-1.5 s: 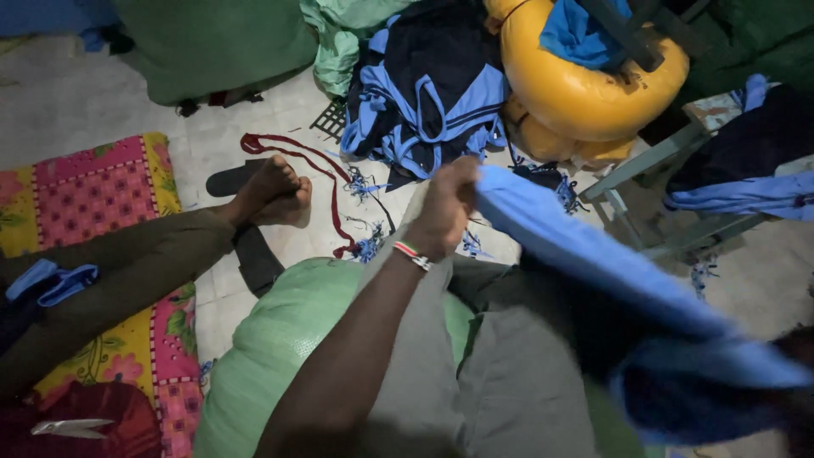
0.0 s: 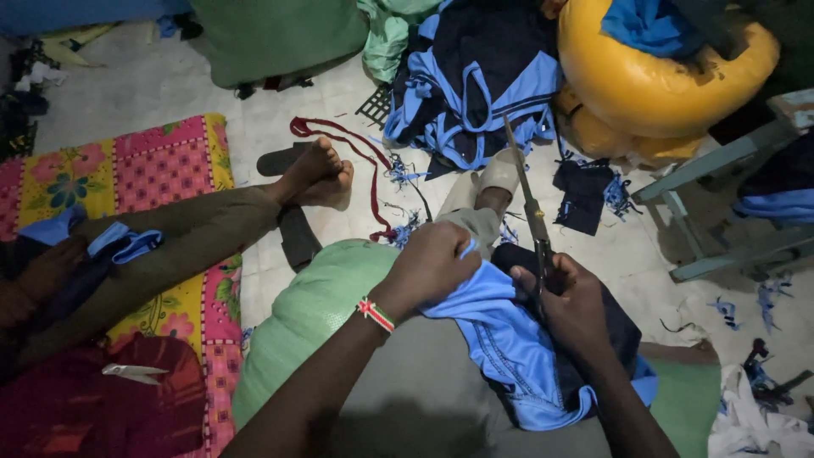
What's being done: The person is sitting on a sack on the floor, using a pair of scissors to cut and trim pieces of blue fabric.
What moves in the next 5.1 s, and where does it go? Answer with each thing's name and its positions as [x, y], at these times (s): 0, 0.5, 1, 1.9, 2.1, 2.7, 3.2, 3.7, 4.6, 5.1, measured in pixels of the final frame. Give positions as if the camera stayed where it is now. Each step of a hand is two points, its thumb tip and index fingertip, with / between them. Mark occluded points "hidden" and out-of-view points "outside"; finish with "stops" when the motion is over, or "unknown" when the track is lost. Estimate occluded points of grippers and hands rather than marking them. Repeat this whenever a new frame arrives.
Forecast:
light blue and navy garment: [528, 337] [542, 306] [544, 317] [573, 281] [544, 282] [520, 292] [497, 290] [559, 303] [567, 309] [544, 300]
large tailor's scissors: [538, 229] [619, 200] [521, 214] [758, 233] [598, 299] [555, 273] [502, 187] [501, 203] [523, 216] [538, 227]
left hand: [482, 258]/[452, 264] [493, 227]/[462, 239] [480, 253]/[453, 260] [500, 202]/[467, 212] [475, 213]/[438, 212] [466, 244]/[501, 226] [454, 237]/[470, 196] [476, 249]/[455, 225] [434, 250]/[442, 239] [477, 255]/[475, 258]
right hand: [513, 274]/[535, 282] [565, 243]/[588, 255] [521, 285]/[529, 269] [655, 294]/[690, 288] [548, 345]/[571, 341] [529, 342]/[540, 331] [466, 245]/[491, 242] [479, 254]/[491, 256] [491, 262]/[511, 276] [536, 293]/[554, 285]

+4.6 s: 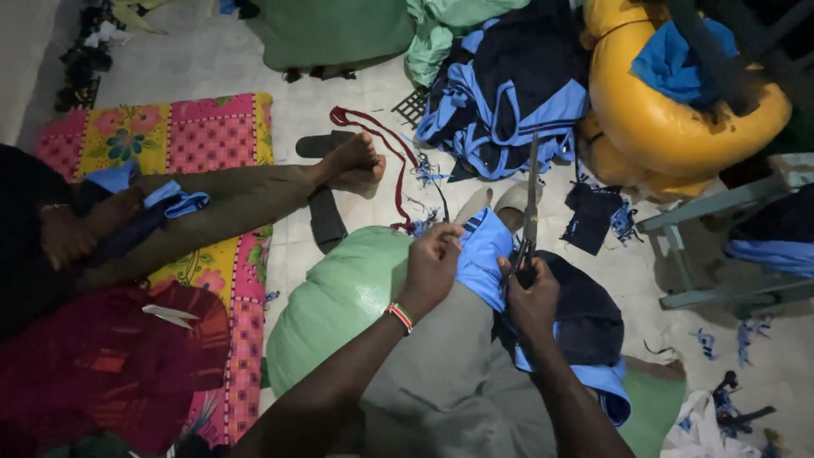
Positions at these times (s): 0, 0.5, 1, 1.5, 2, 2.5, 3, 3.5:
light blue and navy garment: [553, 305] [537, 296] [546, 302] [549, 314] [552, 317] [553, 310] [548, 302] [550, 302]
large tailor's scissors: [530, 226] [541, 237] [562, 308] [569, 311] [565, 304] [567, 315] [566, 317] [559, 323]
left hand: [455, 243]/[463, 235] [488, 252]/[486, 255] [484, 248]/[485, 254] [487, 255]/[494, 255] [480, 258]/[492, 261] [486, 253]/[493, 255] [472, 245]/[478, 253] [464, 267]/[487, 238]
right hand: [498, 260]/[513, 274] [531, 291]/[547, 286] [565, 360]/[594, 361] [602, 384]/[620, 362] [609, 362]/[614, 346] [583, 379]/[614, 366] [598, 387]/[617, 375] [587, 393]/[608, 370]

